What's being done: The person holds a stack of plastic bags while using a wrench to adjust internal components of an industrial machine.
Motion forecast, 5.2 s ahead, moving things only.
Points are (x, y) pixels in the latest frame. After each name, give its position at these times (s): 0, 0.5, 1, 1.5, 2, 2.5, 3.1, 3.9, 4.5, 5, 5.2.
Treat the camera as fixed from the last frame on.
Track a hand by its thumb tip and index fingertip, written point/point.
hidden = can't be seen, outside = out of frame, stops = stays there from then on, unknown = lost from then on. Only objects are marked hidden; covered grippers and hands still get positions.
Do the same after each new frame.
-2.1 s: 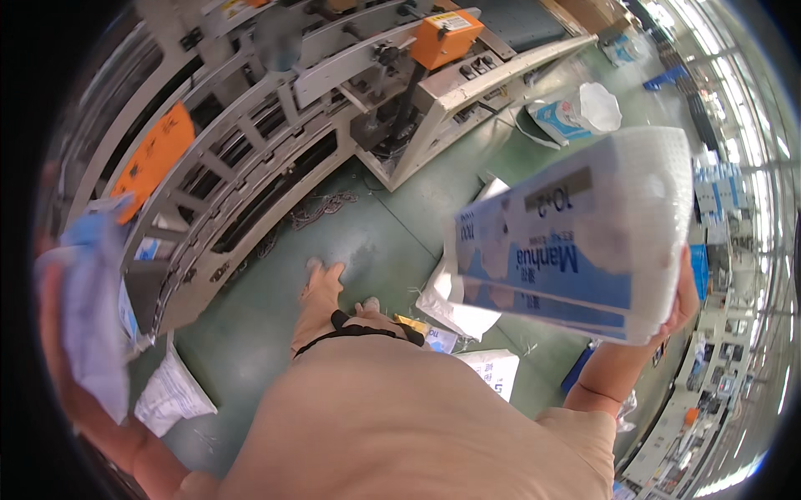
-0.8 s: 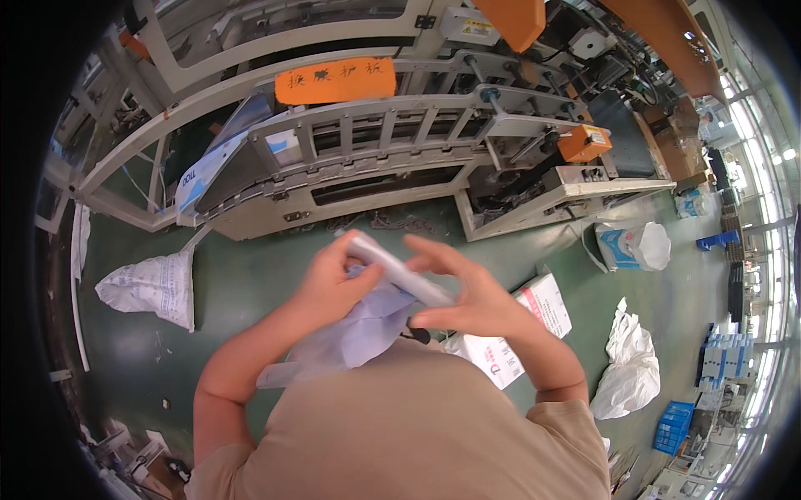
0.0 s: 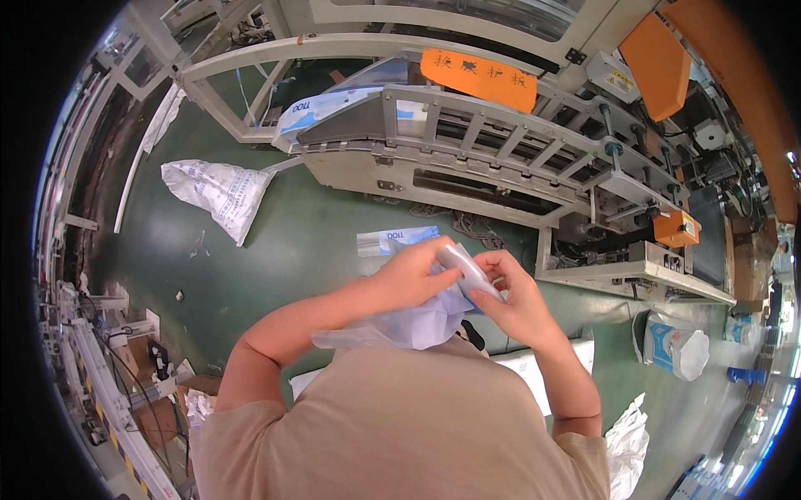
stack of blue and white plastic bags: (468, 272) (455, 269) (475, 270) (427, 252) (382, 255) (379, 265) (464, 247) (429, 254) (377, 201) (345, 155) (340, 157)
crumpled blue and white plastic bag: (407, 319) (406, 315) (312, 227) (304, 258) (268, 278) (266, 259) (299, 268) (362, 327) (352, 243) (325, 208) (329, 193)
left hand: (458, 275)/(457, 266) (440, 270)/(440, 257) (273, 144)/(301, 119) (252, 186)/(268, 156) (211, 236)/(220, 215) (193, 202)/(206, 177) (230, 254)/(245, 234) (401, 274)/(393, 211) (374, 215)/(369, 204) (333, 168)/(324, 161) (322, 161)/(312, 157)
right hand: (474, 296)/(476, 270) (465, 296)/(464, 273) (488, 260)/(493, 251) (416, 242)/(421, 231) (397, 255)/(384, 253) (370, 284)/(367, 283) (470, 263)/(461, 239) (448, 279)/(440, 257) (390, 226)/(387, 201) (346, 173)/(348, 152) (426, 92)/(414, 92)

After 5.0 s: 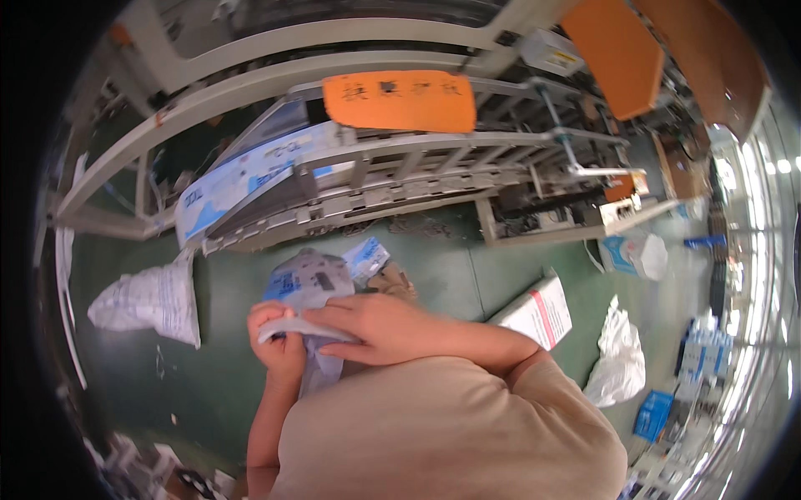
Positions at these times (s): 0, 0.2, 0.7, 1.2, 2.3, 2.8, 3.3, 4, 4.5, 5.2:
stack of blue and white plastic bags: (307, 306) (295, 299) (312, 333) (315, 336) (315, 318) (319, 319) (322, 319) (336, 314) (341, 299) (343, 304)
crumpled blue and white plastic bag: (320, 369) (314, 352) (334, 372) (333, 372) (339, 357) (345, 359) (346, 357) (343, 353) (343, 345) (356, 352)
orange hinged guard plate with handwriting: (399, 101) (399, 101) (400, 98) (400, 46) stops
left hand: (293, 313)/(281, 315) (278, 314)/(266, 319) (295, 340)/(283, 346) (297, 341)/(284, 348) (302, 330)/(291, 336) (310, 331)/(298, 338) (313, 332)/(302, 338) (312, 326)/(301, 326) (313, 322)/(303, 318) (334, 323)/(322, 321)
right hand: (337, 349)/(318, 315) (379, 193)/(353, 186) (409, 97)/(395, 104) (455, 59)/(451, 49) (457, 100)/(444, 78) (459, 97)/(444, 77) (460, 94)/(444, 76) (432, 95)/(436, 95) (428, 95)/(432, 94) (437, 93)/(441, 83)

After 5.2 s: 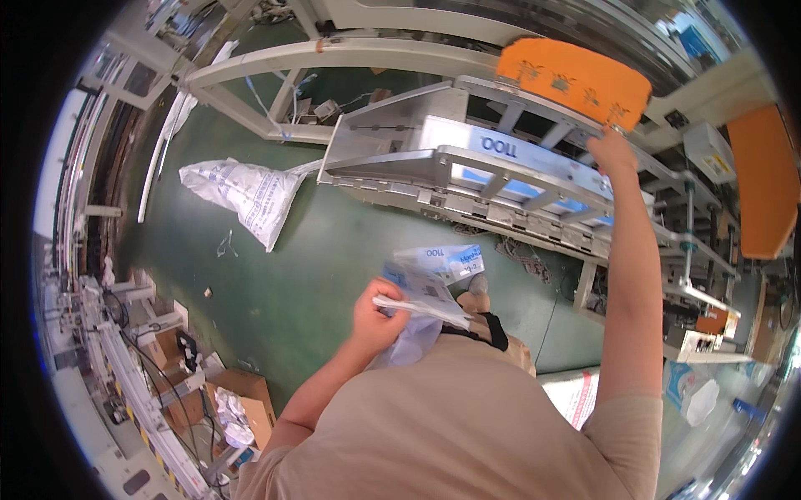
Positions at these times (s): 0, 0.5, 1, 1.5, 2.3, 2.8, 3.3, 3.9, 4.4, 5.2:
stack of blue and white plastic bags: (423, 295) (425, 279) (438, 262) (447, 270) (433, 276) (439, 272) (440, 271) (436, 281) (449, 288) (574, 411)
crumpled blue and white plastic bag: (409, 341) (414, 341) (424, 323) (425, 326) (413, 315) (416, 312) (415, 311) (415, 318) (428, 320) (554, 419)
orange hinged guard plate with handwriting: (573, 81) (575, 84) (575, 87) (571, 78) (589, 89) (590, 88) (589, 89) (588, 88) (625, 107) (684, 193)
left hand: (406, 306)/(397, 299) (422, 307)/(410, 299) (434, 297)/(425, 287) (426, 291)/(418, 281) (404, 281)/(395, 271) (405, 279)/(398, 268) (407, 276)/(400, 268) (406, 283)/(398, 275) (424, 288)/(418, 278) (569, 401)/(578, 398)
right hand: (596, 143)/(603, 135) (601, 147)/(610, 133) (604, 151)/(612, 134) (593, 149)/(606, 135) (593, 148)/(596, 147) (593, 148)/(596, 147) (590, 150)/(596, 144) (590, 149)/(596, 144) (608, 156)/(618, 150) (470, 456)/(466, 453)

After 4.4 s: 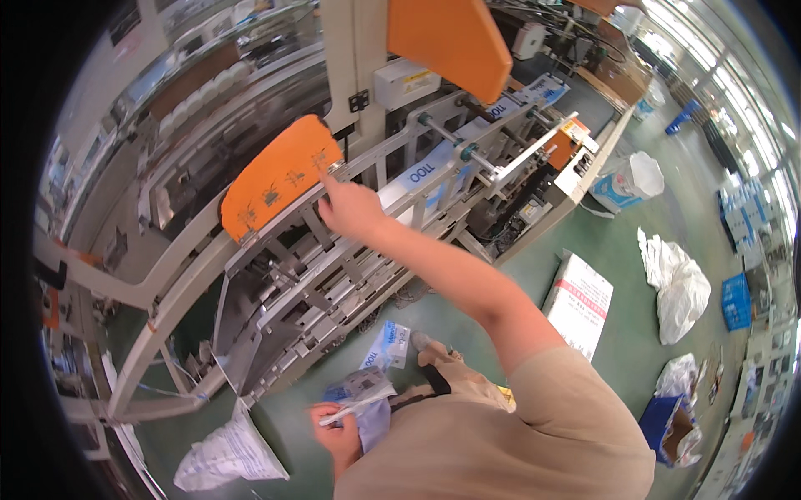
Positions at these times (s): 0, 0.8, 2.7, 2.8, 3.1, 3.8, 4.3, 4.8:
stack of blue and white plastic bags: (358, 395) (545, 339) (649, 232) (648, 234) (631, 249) (642, 242) (644, 238) (648, 230)
crumpled blue and white plastic bag: (373, 425) (537, 363) (674, 223) (674, 225) (656, 236) hidden hidden (662, 220)
orange hinged guard plate with handwriting: (282, 177) (365, 166) hidden hidden hidden hidden hidden hidden
adjustable wrench with black and red handle: hidden hidden (548, 186) (548, 186) (539, 186) (567, 188) stops
left hand: (346, 413)/(334, 413) (531, 342)/(530, 334) (679, 227)/(682, 234) (679, 229)/(682, 235) (664, 241)/(667, 247) (664, 246)/(669, 251) (659, 241)/(664, 245) (659, 234)/(663, 240)
right hand: (327, 204)/(330, 188) (560, 426)/(556, 428) (565, 190)/(557, 181) (563, 191)/(555, 183) (553, 197)/(546, 187) (575, 183)/(572, 182) (573, 177)/(570, 172) (569, 176)/(563, 172)

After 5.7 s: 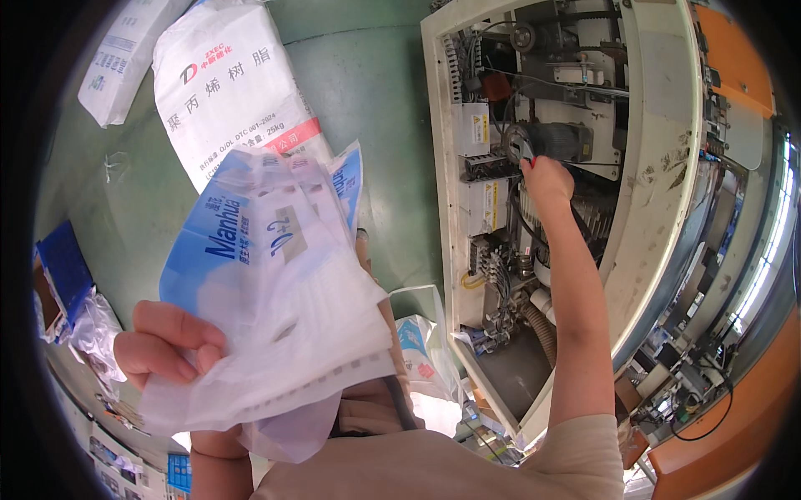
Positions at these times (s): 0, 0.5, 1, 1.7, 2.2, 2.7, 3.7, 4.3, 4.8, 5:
stack of blue and white plastic bags: (275, 287) (266, 262) (257, 258) (216, 279) (230, 235) (237, 250) (229, 231) (259, 203) (277, 228) (280, 223)
crumpled blue and white plastic bag: (290, 431) (271, 430) (275, 417) (241, 436) (245, 371) (253, 413) hidden hidden hidden (291, 368)
adjustable wrench with black and red handle: (527, 164) (530, 164) (523, 163) (528, 162) (523, 161) (521, 168) (519, 109) (484, 124) (501, 181) (509, 185)
left hand: (218, 347)/(184, 361) (189, 327)/(170, 350) (203, 320)/(165, 334) (168, 342)/(143, 357) (154, 317)/(141, 330) (168, 322)/(147, 345) (154, 286)/(128, 315) (169, 298)/(147, 314) (205, 294)/(177, 318) (198, 314)/(171, 322)
right hand: (527, 164)/(539, 176) (535, 181)/(536, 186) (528, 171)/(533, 177) (521, 162)/(537, 177) (516, 164)/(528, 173) (520, 170)/(526, 181) (527, 36)/(530, 24) (438, 101)/(456, 90) (483, 228)/(481, 216) (503, 230)/(493, 208)

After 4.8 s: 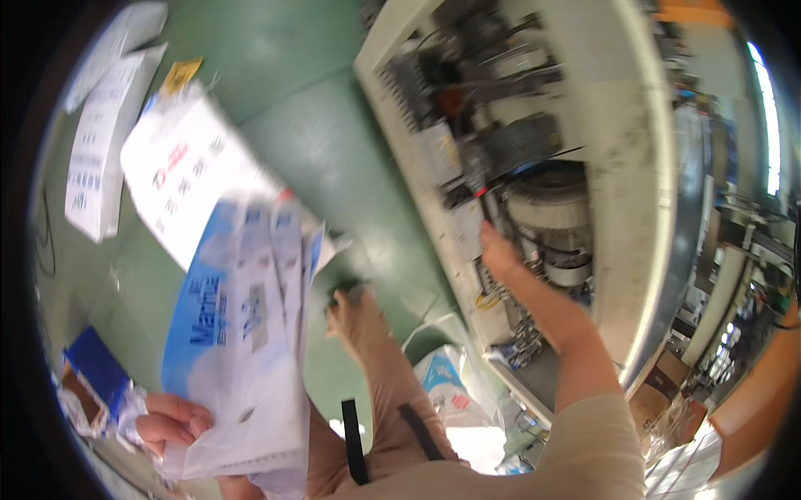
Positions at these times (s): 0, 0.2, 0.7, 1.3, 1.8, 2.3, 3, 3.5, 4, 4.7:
stack of blue and white plastic bags: (240, 337) (237, 338) (233, 347) (209, 287) (211, 307) (212, 339) (218, 339) (226, 435) outside outside
crumpled blue and white plastic bag: hidden (281, 450) (270, 437) (252, 439) (237, 440) (239, 472) (246, 420) outside hidden hidden
adjustable wrench with black and red handle: (483, 200) (488, 204) (475, 197) (476, 191) (489, 227) (512, 199) hidden hidden (444, 391) (429, 407)
left hand: (195, 406)/(184, 422) (195, 420)/(180, 426) (184, 414)/(166, 415) (160, 386)/(151, 386) (157, 363)/(155, 394) (170, 391)/(164, 417) (165, 387)/(156, 388) (174, 485)/(161, 487) outside outside
right hand: (478, 253)/(474, 241) (498, 251)/(481, 231) (486, 228)/(496, 219) (496, 216)/(501, 204) (501, 270)/(512, 253) (537, 250)/(541, 221) (501, 200)/(503, 192) (482, 190)/(482, 181) (440, 410)/(441, 407) (416, 426)/(411, 423)

